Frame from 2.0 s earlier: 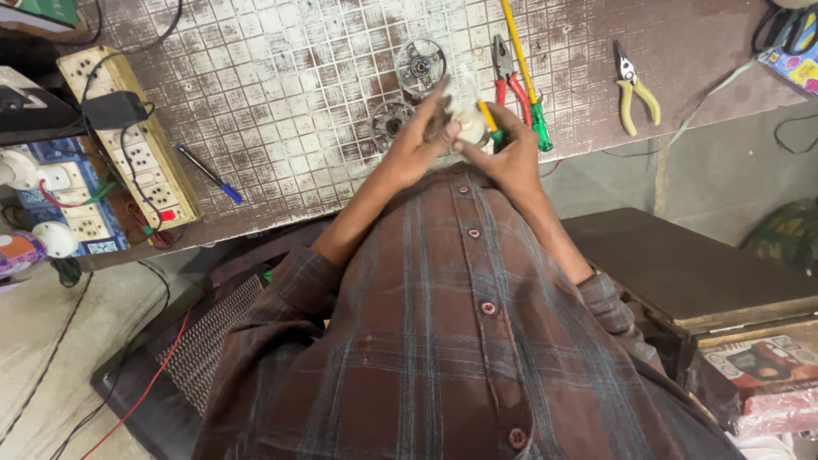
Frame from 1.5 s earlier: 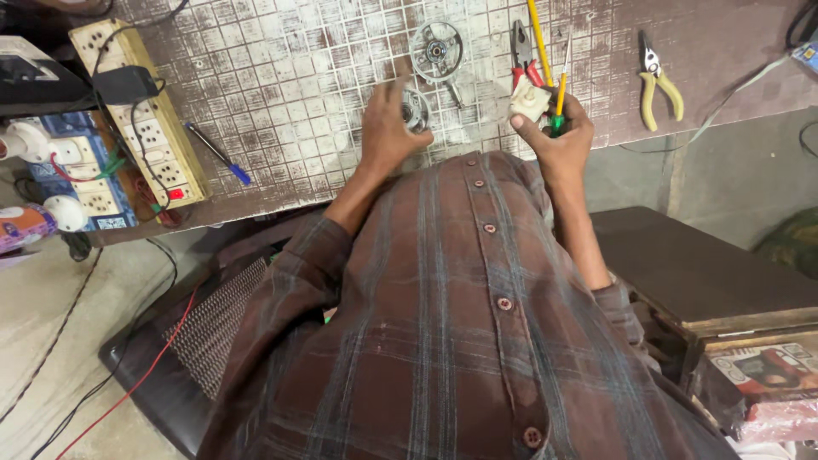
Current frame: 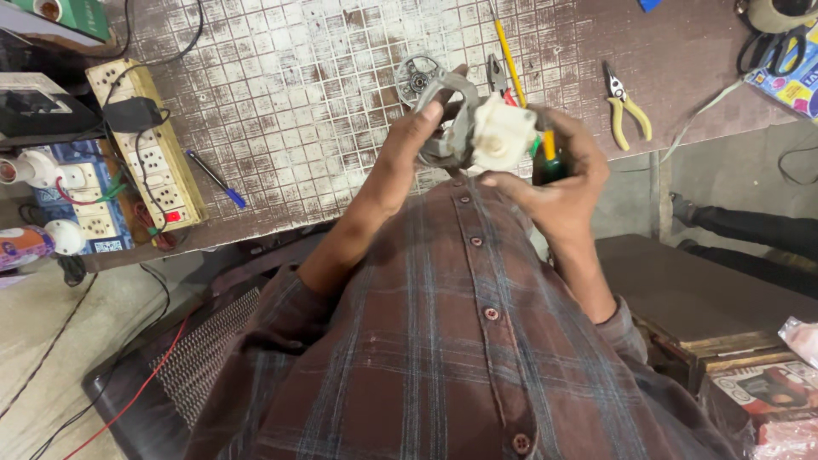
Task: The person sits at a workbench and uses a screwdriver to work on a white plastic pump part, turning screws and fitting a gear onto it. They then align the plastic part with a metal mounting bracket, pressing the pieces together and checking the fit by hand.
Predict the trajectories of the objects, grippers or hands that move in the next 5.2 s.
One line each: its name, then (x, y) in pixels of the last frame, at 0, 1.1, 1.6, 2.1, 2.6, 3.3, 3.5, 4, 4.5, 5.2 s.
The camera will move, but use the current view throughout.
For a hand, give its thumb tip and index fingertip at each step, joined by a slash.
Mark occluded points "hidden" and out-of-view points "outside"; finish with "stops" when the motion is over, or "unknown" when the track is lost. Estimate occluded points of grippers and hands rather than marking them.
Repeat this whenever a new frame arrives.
white plastic gearbox part: (502, 134) (526, 153) (520, 144) (513, 132) (518, 138) (499, 139) (497, 139) (487, 158) (489, 143) (546, 109)
short green and yellow screwdriver: (548, 143) (590, 148) (578, 127) (585, 115) (594, 125) (564, 134) (560, 136) (550, 170) (552, 145) (629, 99)
grey metal domed motor housing: (447, 121) (486, 105) (483, 107) (459, 110) (459, 116) (454, 111) (450, 107) (447, 110) (455, 106) (473, 110)
left hand: (431, 107)/(463, 81) (497, 187)/(458, 72) (505, 210)/(482, 92) (504, 201)/(482, 81) (495, 203)/(475, 82) (487, 194)/(465, 88) (486, 190)/(461, 90) (466, 198)/(443, 113) (463, 190)/(451, 91) (476, 155)/(457, 71)
right hand: (486, 178)/(544, 108) (495, 198)/(560, 140) (492, 170)/(541, 121) (536, 148)/(561, 109) (543, 150)/(561, 128) (509, 156)/(538, 126) (503, 164)/(531, 133) (490, 191)/(522, 135) (500, 172)/(530, 119) (570, 125)/(585, 96)

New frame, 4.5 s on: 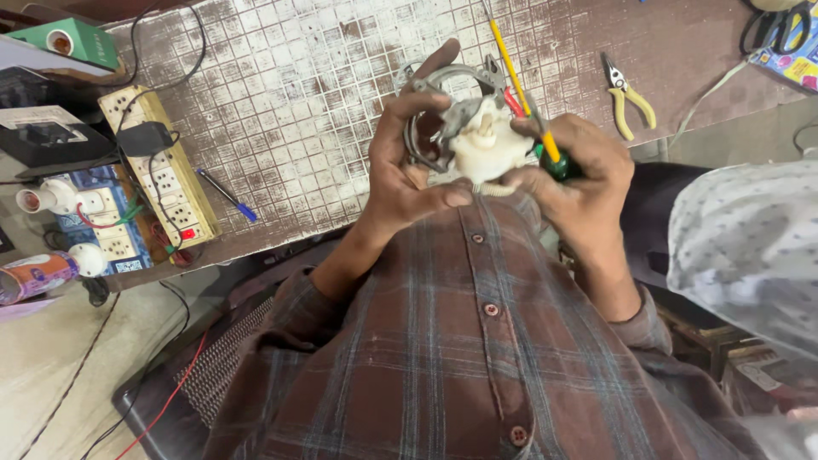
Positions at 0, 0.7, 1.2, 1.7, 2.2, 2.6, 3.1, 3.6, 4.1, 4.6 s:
white plastic gearbox part: (488, 148) (542, 110) (572, 103) (585, 104) (587, 103) (574, 117) (574, 122) (566, 122) (541, 116) (534, 111)
short green and yellow screwdriver: (550, 146) (624, 95) (663, 88) (667, 92) (661, 93) (641, 115) (647, 121) (636, 120) (605, 108) (600, 107)
grey metal domed motor housing: (450, 119) (465, 121) (462, 117) (376, 76) (356, 116) stops
spoked metal bracket with pin: (412, 80) (412, 80) (412, 80) (412, 80) (412, 80) (412, 80) (458, 84) (496, 102) stops
left hand: (465, 195)/(447, 101) (476, 160)/(452, 80) (460, 157)/(436, 69) (376, 91)/(342, 55) (356, 121)/(333, 99) (451, 102)/(409, 39) (418, 107)/(456, 34) (471, 118)/(483, 86) (501, 145)/(490, 65) (500, 134)/(505, 87)
right hand: (501, 176)/(527, 121) (567, 125)/(581, 95) (608, 124)/(613, 99) (621, 123)/(618, 106) (621, 120)/(614, 110) (593, 130)/(609, 120) (601, 141)/(607, 127) (593, 142)/(602, 121) (552, 129)/(577, 108) (548, 130)/(570, 101)

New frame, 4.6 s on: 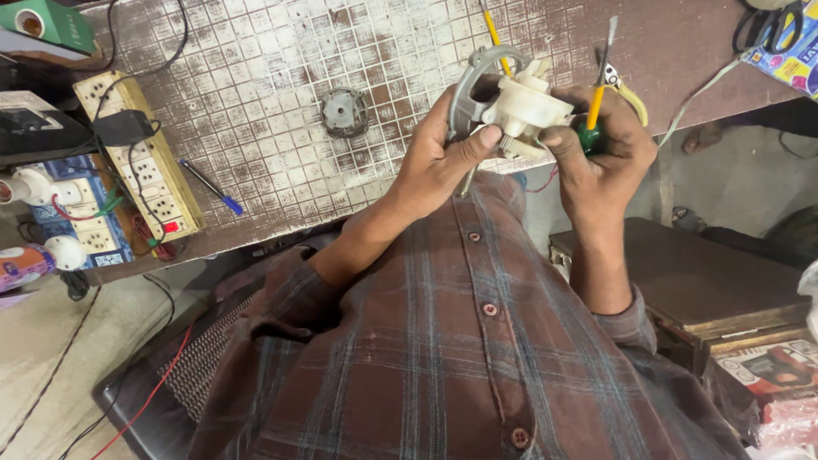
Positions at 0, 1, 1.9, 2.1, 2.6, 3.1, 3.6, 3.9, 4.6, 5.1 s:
white plastic gearbox part: (527, 110) (486, 131) (493, 110) (503, 98) (550, 87) (576, 102) (604, 130) (577, 129) (552, 118) (528, 127)
short green and yellow screwdriver: (594, 107) (551, 146) (565, 103) (581, 86) (632, 83) (626, 118) (629, 131) (604, 133) (607, 121) (586, 116)
grey metal domed motor housing: (343, 112) (343, 112) (343, 112) (343, 112) (343, 112) (343, 112) (343, 112) (341, 113) (339, 116) (409, 96)
spoked metal bracket with pin: (489, 97) (474, 99) (469, 93) (470, 93) (436, 61) (409, 77) (413, 73) stops
left hand: (491, 133)/(498, 83) (469, 172)/(466, 99) (480, 159)/(472, 80) (466, 145)/(473, 67) (428, 67)/(429, 41) (418, 75)/(404, 53) (418, 85)/(401, 64) (400, 95)/(373, 61) (361, 128)/(322, 84) (427, 123)/(393, 77)
right hand: (540, 130)/(564, 100) (488, 164)/(523, 118) (506, 129)/(529, 105) (520, 116)/(547, 86) (571, 98)/(589, 94) (583, 124)/(608, 113) (604, 150)/(620, 131) (583, 149)/(604, 131) (573, 126)/(587, 128) (561, 130)/(553, 118)

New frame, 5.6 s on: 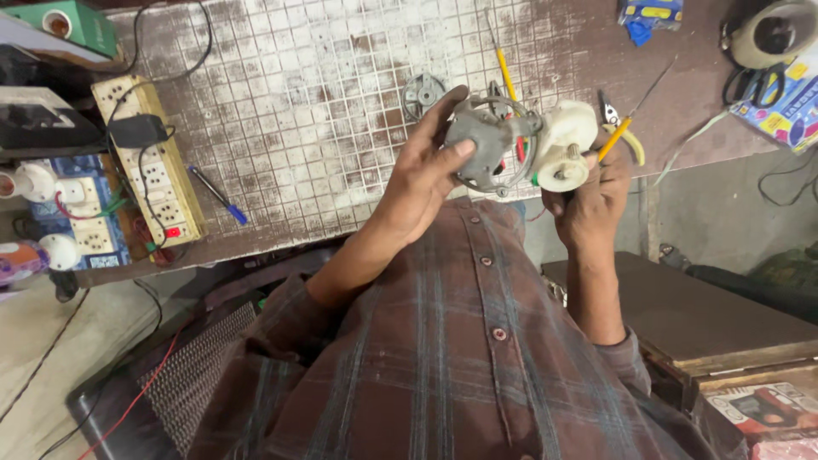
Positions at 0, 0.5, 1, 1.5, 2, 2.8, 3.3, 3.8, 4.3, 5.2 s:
white plastic gearbox part: (566, 143) (592, 152) (551, 149) (561, 158) (561, 154) (557, 160) (522, 159) (508, 159) (487, 158) (480, 150)
short green and yellow screwdriver: (613, 138) (665, 149) (613, 142) (636, 156) (643, 151) (638, 147) (597, 156) (584, 161) (542, 173) (537, 165)
grey metal domed motor housing: (491, 144) (489, 137) (476, 137) (458, 144) (467, 142) (475, 145) (470, 146) (468, 141) (460, 134) (454, 130)
left hand: (465, 150)/(466, 93) (474, 158)/(466, 94) (464, 145)/(476, 105) (430, 111)/(463, 110) (448, 139)/(467, 128) (467, 152)/(488, 154) (472, 153)/(487, 166) (461, 141)/(489, 140) (446, 134)/(471, 137) (439, 133)/(463, 140)
right hand: (596, 155)/(578, 138) (619, 164)/(620, 144) (581, 156)/(577, 141) (587, 170)/(597, 148) (590, 162)/(605, 145) (582, 166)/(589, 140) (543, 171)/(562, 146) (526, 171)/(547, 144) (505, 182)/(525, 150) (495, 172)/(520, 134)

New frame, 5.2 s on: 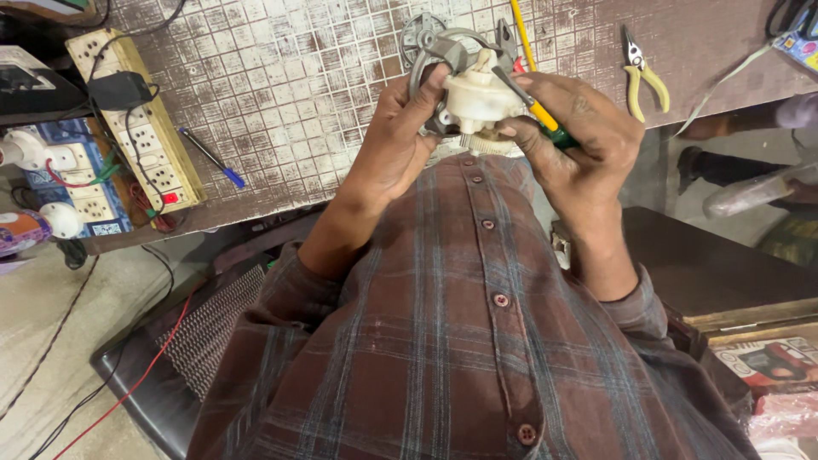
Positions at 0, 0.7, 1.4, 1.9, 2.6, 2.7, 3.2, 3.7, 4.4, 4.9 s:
white plastic gearbox part: (479, 100) (482, 97) (473, 96) (472, 95) (438, 88) (431, 84) (424, 91) (428, 90) (411, 78) (412, 75)
short green and yellow screwdriver: (543, 116) (543, 114) (524, 113) (519, 109) (523, 86) (548, 76) (526, 84) (495, 99) stops
grey metal domed motor housing: (451, 78) (453, 81) (448, 77) (452, 79) (451, 93) (442, 96) (432, 105) (431, 105) (418, 68) (409, 66)
left hand: (433, 81)/(462, 89) (432, 91)/(466, 96) (428, 91)/(459, 89) (427, 87)/(457, 77) (411, 76)/(430, 66) (404, 69)/(419, 59) (405, 71)/(420, 70) (400, 74)/(419, 68) (383, 69)/(401, 58) (375, 65)/(403, 53)
right hand: (496, 125)/(524, 79) (495, 126)/(526, 85) (495, 117)/(510, 79) (501, 113)/(509, 74) (529, 112)/(549, 81) (560, 106)/(576, 79) (540, 117)/(553, 86) (503, 123)/(519, 110) (562, 35)/(570, 22) (543, 26)/(554, 12)

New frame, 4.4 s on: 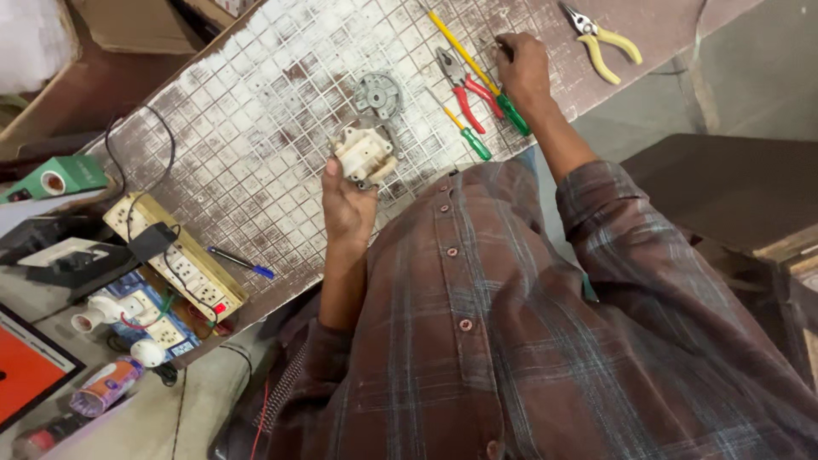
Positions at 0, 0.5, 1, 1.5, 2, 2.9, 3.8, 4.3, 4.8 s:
white plastic gearbox part: (364, 155) (363, 154) (363, 161) (376, 179) (383, 179) (390, 152) (393, 159) stops
grey metal domed motor housing: (367, 144) (357, 147) (348, 140) (355, 152) (360, 157) (377, 158) (376, 178) (381, 183) (379, 185)
left hand: (334, 165)/(352, 138) (326, 165)/(351, 135) (331, 187)/(344, 129) (359, 211)/(350, 143) (367, 206)/(356, 148) (335, 166)/(356, 139) (364, 168)/(383, 138) (372, 170)/(385, 140) (371, 172)/(386, 143)
right hand: (495, 46)/(498, 31) (474, 45)/(479, 29) (447, 117)/(450, 114) (416, 173)/(417, 166) (409, 169)/(415, 159) (410, 161)/(413, 150) (431, 173)/(419, 161) (437, 167)/(428, 154) (443, 155)/(429, 137)

